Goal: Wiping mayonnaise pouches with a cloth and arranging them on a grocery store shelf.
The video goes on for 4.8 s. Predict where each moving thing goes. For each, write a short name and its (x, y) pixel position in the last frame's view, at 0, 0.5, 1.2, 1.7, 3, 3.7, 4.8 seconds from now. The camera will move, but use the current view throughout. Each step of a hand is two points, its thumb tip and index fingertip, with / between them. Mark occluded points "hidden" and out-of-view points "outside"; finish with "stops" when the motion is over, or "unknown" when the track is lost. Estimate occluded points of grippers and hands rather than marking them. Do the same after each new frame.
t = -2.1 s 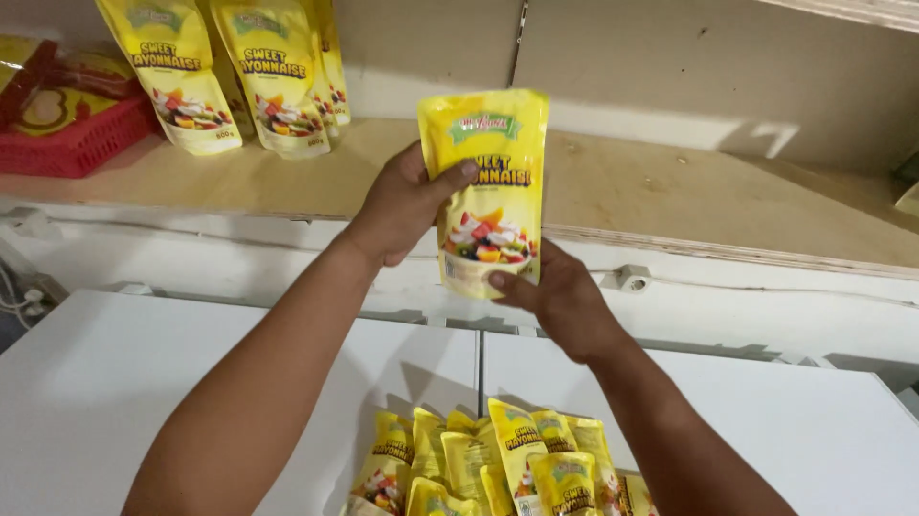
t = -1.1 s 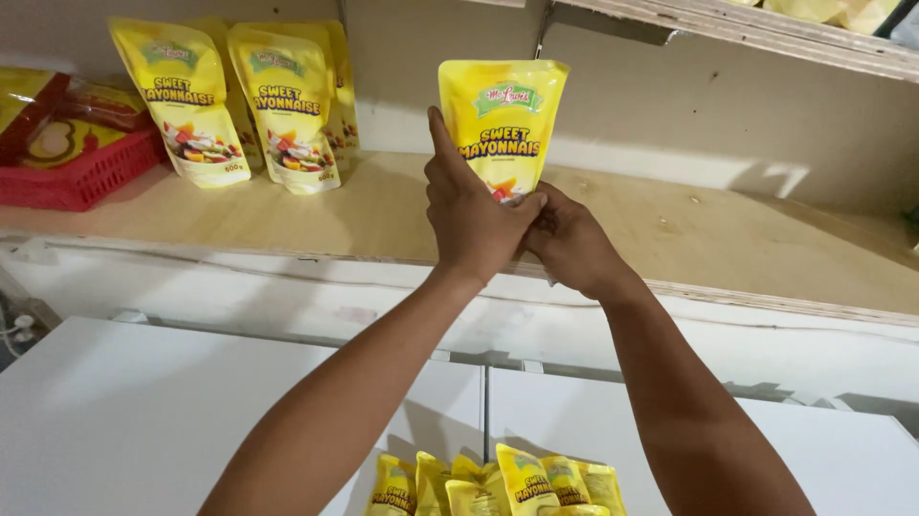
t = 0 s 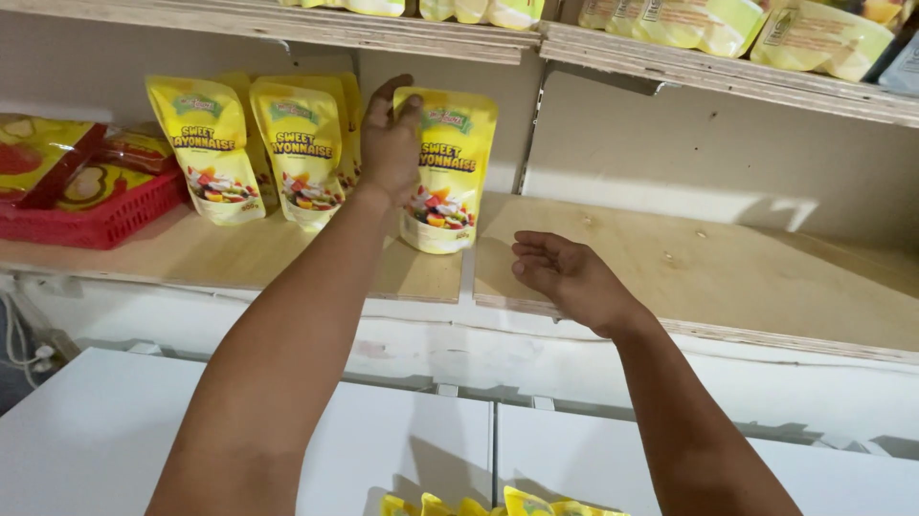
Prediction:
yellow sweet mayonnaise pouch: (445, 169) (434, 173) (421, 150) (416, 147) (412, 142) (413, 145) (450, 214)
left hand: (416, 99)/(413, 82) (457, 243)/(380, 155) (439, 212)/(377, 134) (433, 203)/(374, 126) (427, 209)/(383, 152) (431, 214)/(371, 177) outside
right hand: (521, 268)/(520, 239) (521, 266)/(518, 243) (509, 270)/(513, 246) (508, 272)/(509, 253) (501, 276)/(501, 253) (501, 272)/(502, 252) outside/(550, 480)

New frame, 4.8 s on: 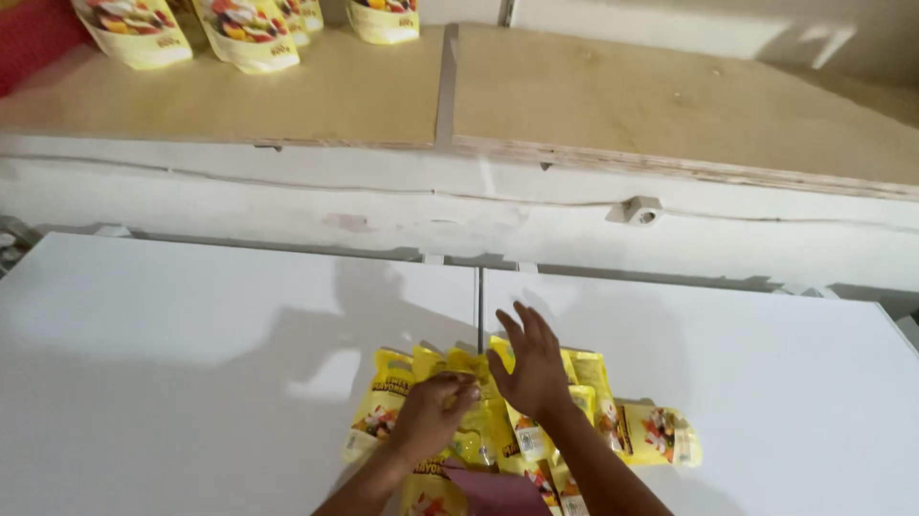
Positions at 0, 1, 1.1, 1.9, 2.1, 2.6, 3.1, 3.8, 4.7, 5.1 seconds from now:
yellow sweet mayonnaise pouch: (523, 416) (505, 364) (500, 354) (473, 376) (479, 383) (502, 388) (468, 415) (464, 424) (474, 427) (467, 414)
pink wiping cloth: (497, 493) (497, 493) (497, 493) (538, 482) (539, 495) (462, 400) (483, 373) (493, 380) (527, 369) (500, 382)
left hand: (477, 393)/(477, 383) (507, 391)/(511, 374) (500, 378)/(490, 350) (461, 366)/(493, 368) (466, 374)/(488, 370) (464, 378)/(483, 364) (443, 363)/(479, 365) (460, 392)/(480, 387) (459, 379)/(484, 371) (459, 380)/(486, 379)
right hand: (493, 354)/(501, 312) (518, 389)/(523, 357) (510, 384)/(516, 351) (524, 456)/(535, 455) (526, 461)/(527, 458) (448, 433)/(469, 382) (456, 410)/(479, 366) (454, 435)/(469, 382) (484, 403)/(514, 362) (467, 454)/(480, 399)

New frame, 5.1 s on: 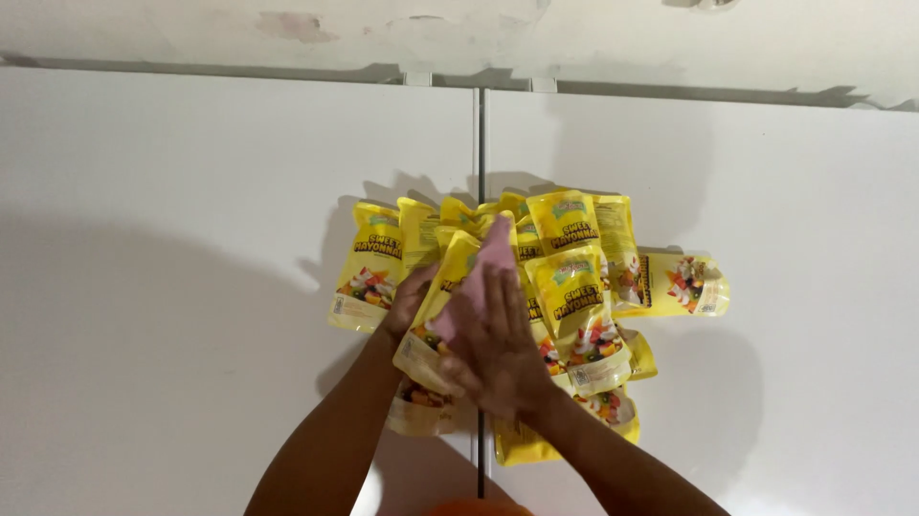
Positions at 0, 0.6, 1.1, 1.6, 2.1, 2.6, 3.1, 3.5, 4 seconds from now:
yellow sweet mayonnaise pouch: (445, 308) (427, 268) (461, 250) (451, 236) (457, 241) (448, 241) (448, 223) (443, 253) (450, 251)
pink wiping cloth: (478, 280) (536, 278) stops
left hand: (435, 267)/(467, 263) (405, 258)/(436, 224) (434, 252)/(471, 229) (429, 247)/(457, 209) (399, 237)/(426, 185) (422, 222)/(470, 205) (431, 232)/(437, 209) (444, 250)/(454, 238) (435, 237)/(454, 226)
right hand: (443, 360)/(457, 296) (473, 325)/(458, 271) (485, 306)/(514, 239) (512, 300)/(498, 299) (512, 302)/(508, 301) (508, 315)/(494, 311) (527, 295)/(540, 282) (513, 309)/(520, 304) (518, 306)/(503, 305)

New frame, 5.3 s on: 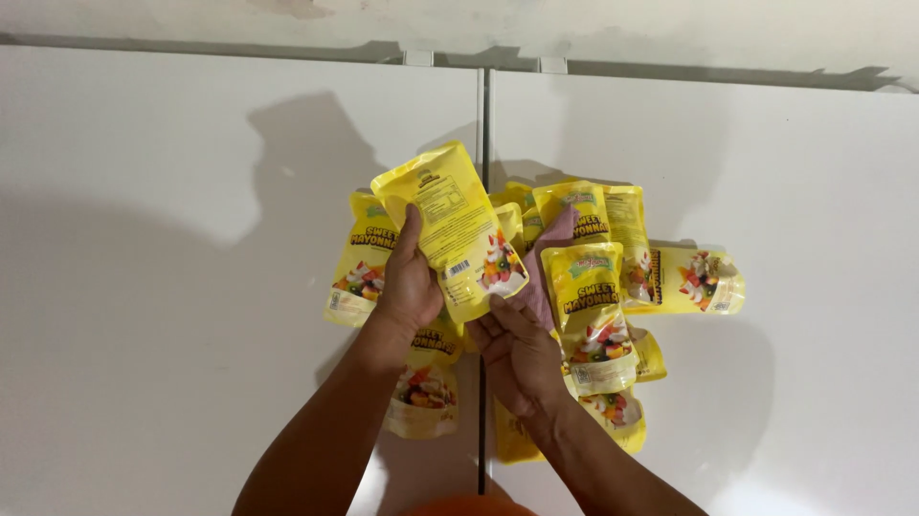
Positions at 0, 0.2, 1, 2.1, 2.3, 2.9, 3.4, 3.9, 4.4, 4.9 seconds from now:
yellow sweet mayonnaise pouch: (454, 232) (452, 235) (481, 294) (516, 279) (514, 263) (443, 184) hidden hidden hidden hidden
left hand: (409, 210)/(453, 201) (415, 214)/(453, 205) (440, 239)/(482, 241) (496, 267)/(483, 233) (512, 284)/(507, 243) (464, 259)/(472, 226) outside outside outside outside
right hand: (501, 305)/(496, 301) (504, 301)/(496, 297) (525, 255)/(494, 251) (580, 254)/(529, 226) (571, 233)/(518, 215) (505, 86)/(436, 111) outside unknown

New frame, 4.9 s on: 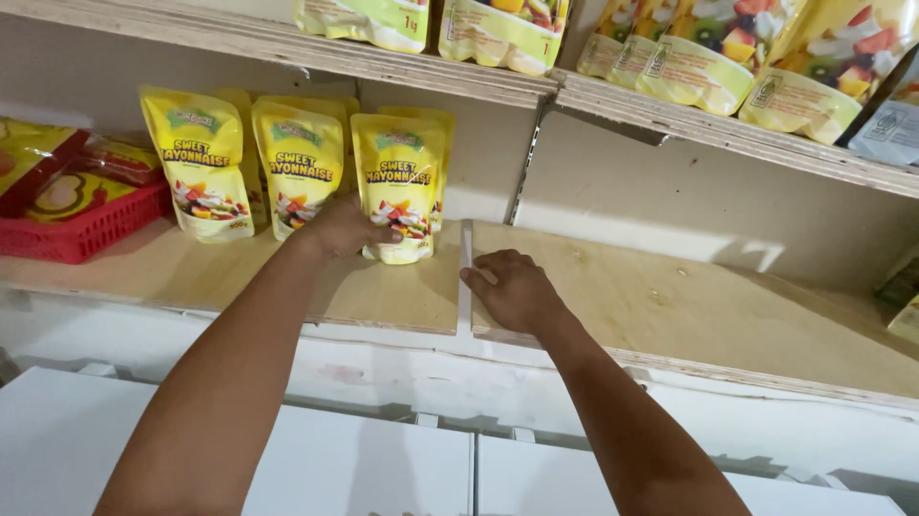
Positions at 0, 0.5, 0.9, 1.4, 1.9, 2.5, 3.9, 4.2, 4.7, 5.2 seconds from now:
yellow sweet mayonnaise pouch: (398, 188) (413, 187) (415, 186) (417, 184) (419, 185) (410, 193) hidden hidden hidden hidden
left hand: (400, 242)/(391, 212) (412, 231)/(400, 203) (400, 256)/(387, 210) (407, 253)/(389, 203) (422, 253)/(380, 195) (474, 350)/(455, 311) outside outside outside outside
right hand: (466, 275)/(479, 267) (467, 282)/(480, 269) (469, 282)/(483, 270) (469, 284)/(482, 273) (470, 286)/(483, 275) (489, 275)/(496, 288) outside outside outside outside

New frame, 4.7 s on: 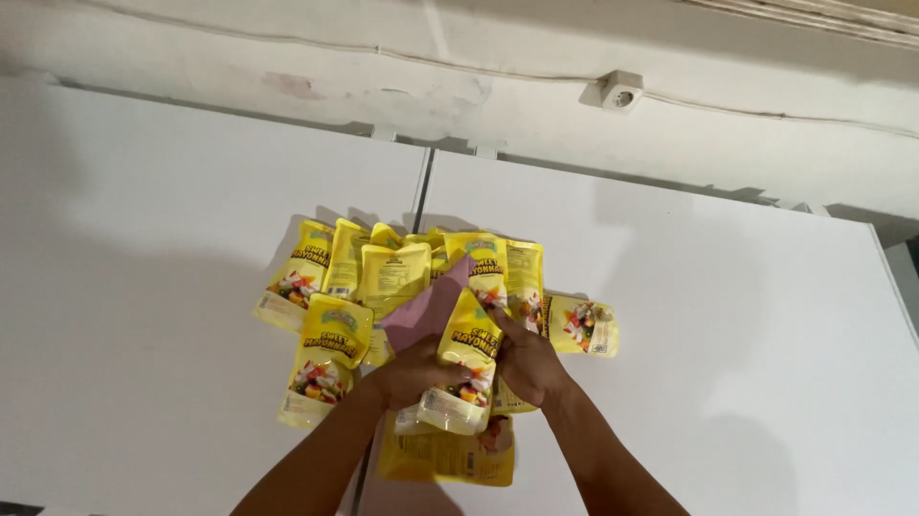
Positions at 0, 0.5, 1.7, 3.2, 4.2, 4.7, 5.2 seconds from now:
yellow sweet mayonnaise pouch: (465, 363) (480, 355) (481, 328) (491, 317) (487, 320) (488, 358) (493, 382)
left hand: (469, 374)/(483, 348) (474, 376)/(490, 364) (472, 373)/(487, 349) (465, 354)/(451, 314) (460, 347)/(464, 352) (492, 386)/(490, 348) (468, 342)/(492, 343)
right hand: (502, 308)/(485, 299) (519, 293)/(495, 291) (496, 395)/(500, 340) (526, 368)/(521, 340) (521, 357)/(500, 364) (533, 351)/(492, 356) (531, 354)/(498, 346)

